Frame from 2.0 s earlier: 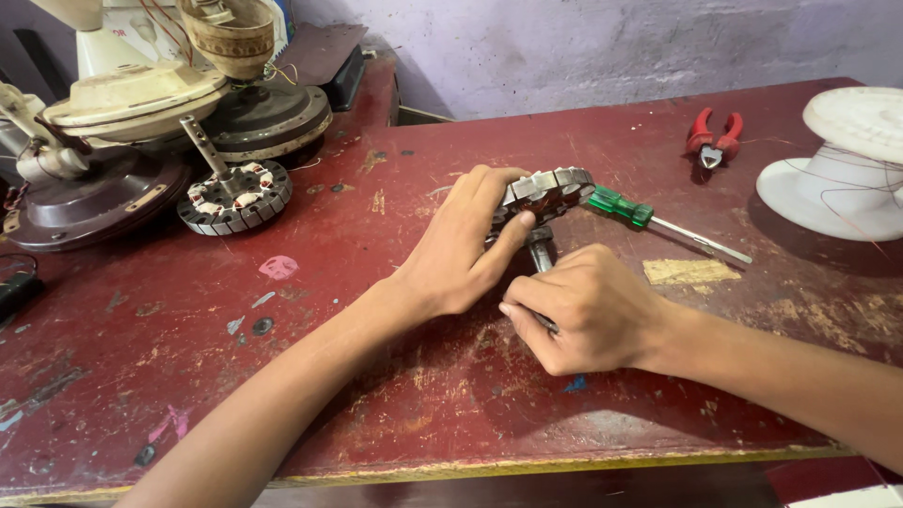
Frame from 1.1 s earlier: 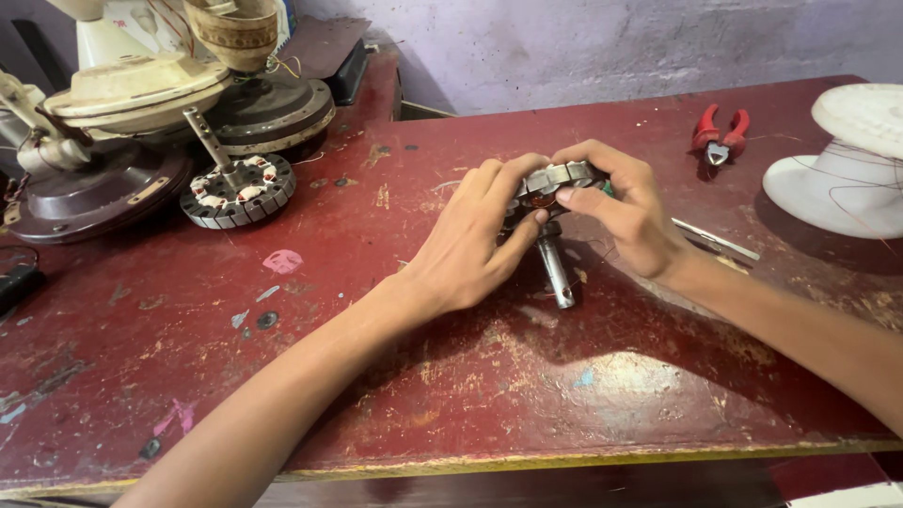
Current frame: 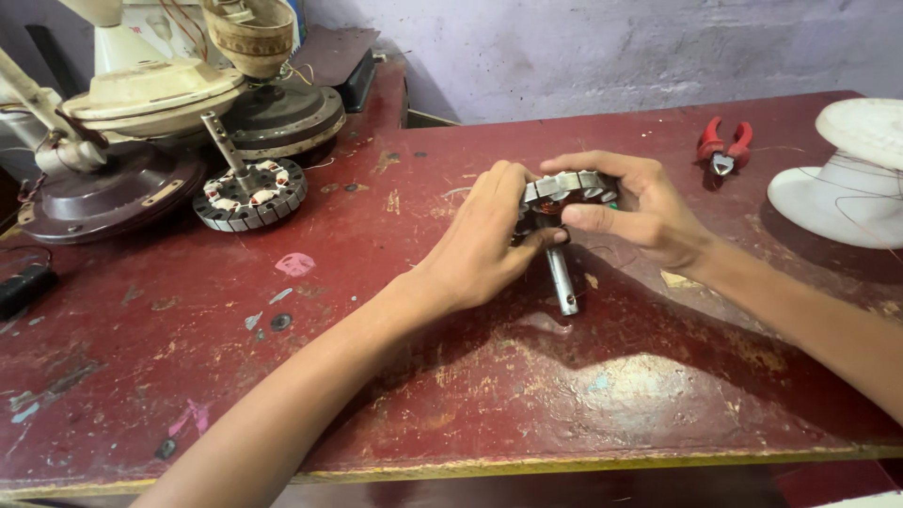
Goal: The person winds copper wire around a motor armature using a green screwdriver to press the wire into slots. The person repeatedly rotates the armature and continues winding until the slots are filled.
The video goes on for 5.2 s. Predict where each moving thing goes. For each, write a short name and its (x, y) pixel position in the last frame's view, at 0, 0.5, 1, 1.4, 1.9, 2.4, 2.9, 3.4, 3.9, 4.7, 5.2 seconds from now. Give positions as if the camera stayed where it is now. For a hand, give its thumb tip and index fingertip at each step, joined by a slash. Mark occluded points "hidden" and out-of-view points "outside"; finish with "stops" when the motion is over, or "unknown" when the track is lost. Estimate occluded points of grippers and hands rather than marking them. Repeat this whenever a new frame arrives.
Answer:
green-handled screwdriver: (612, 205) (612, 205) (612, 205) (612, 205) (612, 205) (612, 205) (612, 205) (646, 221) (708, 60) (651, 240) (630, 195)
left hand: (562, 236)/(530, 194) (538, 205)/(544, 176) (542, 208)/(538, 179) (550, 222)/(542, 174) (557, 212)/(546, 172) (552, 215)/(542, 177) (528, 238)/(537, 177) (516, 223)/(515, 166) (536, 233)/(523, 177) (537, 237)/(525, 182) (516, 253)/(525, 187)
right hand: (569, 220)/(547, 175) (576, 213)/(575, 170) (521, 321)/(559, 327) (544, 302)/(557, 312) (532, 336)/(555, 335) (529, 335)/(565, 334) (534, 318)/(565, 315) (637, 225)/(645, 208) (688, 67)/(690, 71) (625, 196)/(633, 206) (636, 151)/(654, 185)

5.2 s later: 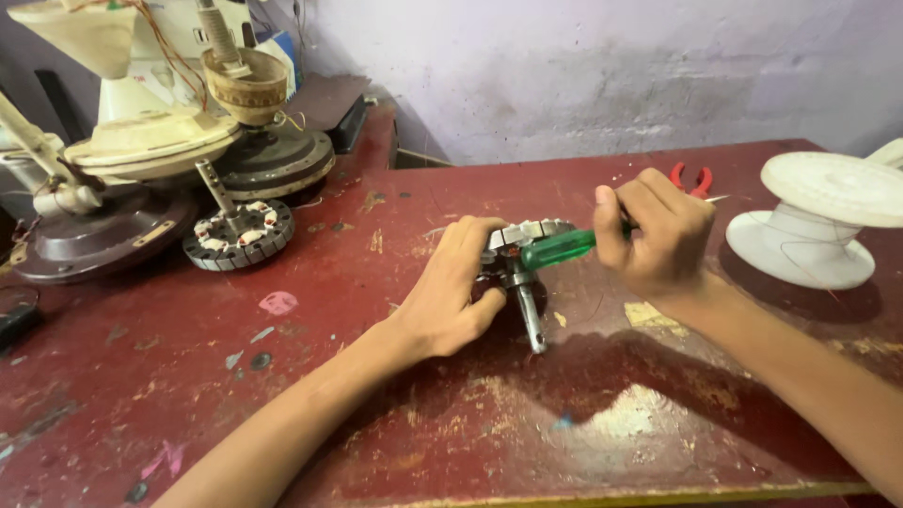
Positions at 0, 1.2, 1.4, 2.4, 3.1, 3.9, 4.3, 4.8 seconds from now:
green-handled screwdriver: (600, 238) (579, 279) (607, 269) (578, 277) (624, 251) (599, 267) (603, 270) (629, 271)
left hand: (495, 292)/(503, 229) (492, 291)/(498, 232) (487, 285)/(497, 232) (481, 283)/(490, 229) (486, 287)/(491, 234) (505, 272)/(502, 235) (506, 274)/(502, 236) (511, 279)/(502, 238)
right hand: (604, 198)/(623, 228) (568, 239)/(581, 247) (597, 285)/(589, 303) (600, 281)/(591, 270) (632, 264)/(617, 264) (639, 276)/(628, 286) (624, 267)/(630, 286) (642, 271)/(639, 287)

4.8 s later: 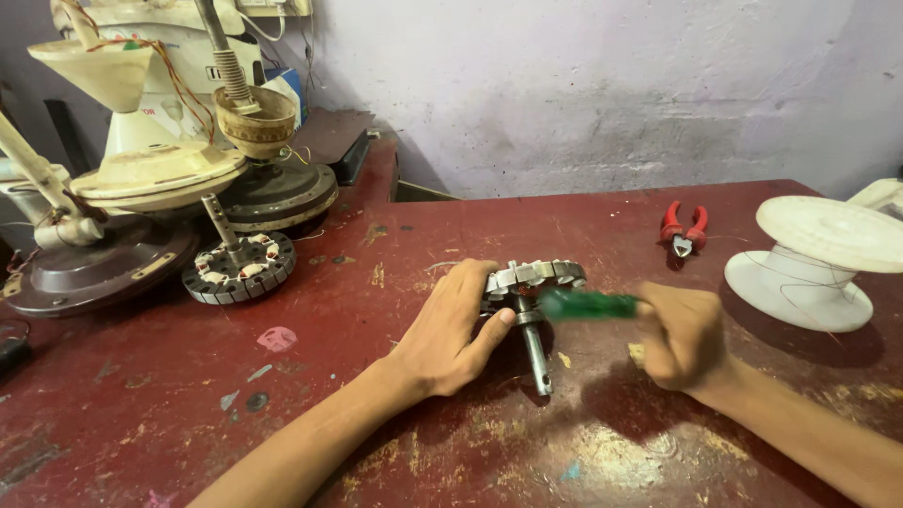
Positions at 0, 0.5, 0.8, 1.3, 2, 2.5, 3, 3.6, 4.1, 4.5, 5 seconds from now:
metal motor armature with shaft: (529, 282) (529, 283) (532, 285) (532, 276) (528, 278) (530, 273) (526, 292) (531, 309) stops
green-handled screwdriver: (626, 306) (616, 310) (611, 310) (606, 300) (621, 307) (611, 293) (636, 276) (688, 282) (681, 312) (698, 324) (658, 346)
left hand: (509, 315)/(499, 272) (507, 313)/(499, 272) (509, 313)/(501, 271) (504, 304)/(499, 269) (502, 303)/(498, 266) (503, 299)/(497, 269) (504, 314)/(496, 279) (504, 330)/(499, 296) (503, 329)/(500, 296) (502, 337)/(499, 305) (502, 337)/(497, 304)
right hand: (640, 308)/(637, 323) (640, 308)/(645, 323) (642, 306)/(648, 324) (632, 292)/(638, 312) (627, 297)/(627, 307) (627, 289)/(628, 296) (640, 279)/(640, 278) (653, 295)/(649, 300) (623, 314)/(609, 311) (632, 326)/(619, 319) (585, 334)/(585, 321)

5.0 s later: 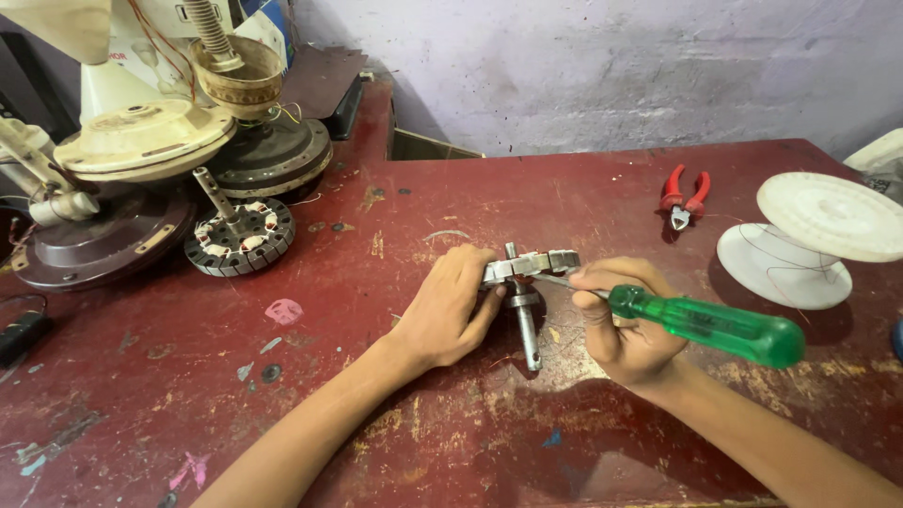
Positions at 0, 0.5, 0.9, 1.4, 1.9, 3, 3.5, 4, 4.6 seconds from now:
green-handled screwdriver: (649, 308) (656, 275) (638, 287) (614, 319) (625, 310) (653, 305) (645, 299) (657, 242) (579, 152)
left hand: (499, 291)/(495, 259) (496, 292)/(494, 258) (500, 291)/(496, 253) (500, 291)/(498, 253) (501, 291)/(497, 253) (507, 321)/(524, 280) (506, 323)/(526, 281) (505, 328)/(526, 285) (506, 315)/(527, 274)
right hand: (580, 294)/(581, 281) (584, 273)/(583, 267) (574, 283)/(576, 277) (561, 293)/(556, 291) (555, 291)/(562, 282) (590, 291)/(589, 279) (576, 282)/(579, 276) (598, 256)/(588, 262) (555, 186)/(546, 198)

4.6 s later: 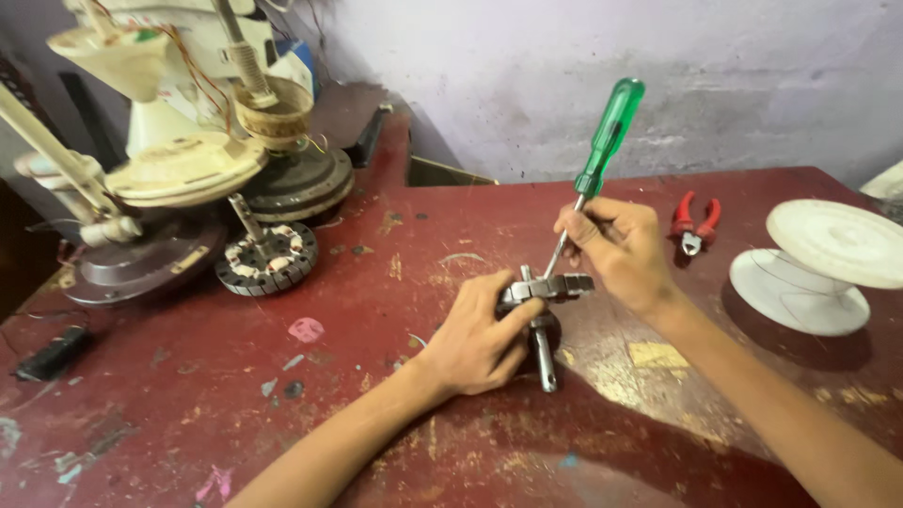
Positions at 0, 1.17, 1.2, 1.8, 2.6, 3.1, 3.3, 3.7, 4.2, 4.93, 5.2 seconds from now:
green-handled screwdriver: (590, 181) (626, 196) (625, 196) (627, 192) (626, 175) (617, 187) (609, 193) (583, 209) (588, 212) (555, 233) (713, 182)
left hand: (519, 339)/(540, 299) (538, 316)/(530, 271) (536, 315)/(529, 271) (527, 313)/(527, 276) (522, 314)/(521, 276) (521, 319)/(519, 276) (521, 320)/(519, 279) (523, 316)/(525, 277) (527, 315)/(528, 277) (529, 317)/(523, 275) (546, 311)/(528, 271)
right hand: (566, 213)/(558, 225) (581, 230)/(568, 237) (581, 229)/(568, 236) (583, 226)/(569, 234) (598, 207)/(588, 230) (580, 220)/(567, 228) (570, 230)/(557, 234) (551, 251)/(549, 253) (554, 250)/(552, 255) (544, 254)/(539, 261) (647, 202)/(625, 216)

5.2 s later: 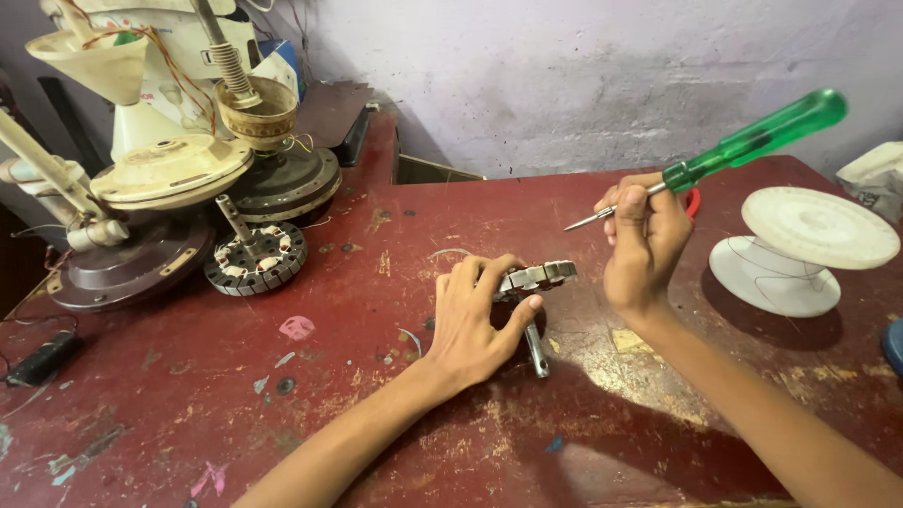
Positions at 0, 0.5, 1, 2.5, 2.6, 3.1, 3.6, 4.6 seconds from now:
metal motor armature with shaft: (532, 281) (532, 280) (526, 284) (518, 290) stops
green-handled screwdriver: (694, 169) (641, 170) (589, 233) (613, 278) stops
left hand: (535, 303)/(517, 264) (529, 293)/(519, 265) (522, 310)/(506, 267) (526, 382)/(520, 363) (526, 379)/(530, 351) (538, 374)/(515, 372) (531, 366)/(505, 371) (533, 351)/(519, 358)
right hand: (631, 191)/(610, 206) (599, 193)/(588, 215) (599, 249)/(605, 265) (582, 342)/(595, 344) (588, 342)/(601, 343) (668, 254)/(674, 268) (793, 172)/(792, 205) (663, 352)/(653, 352)

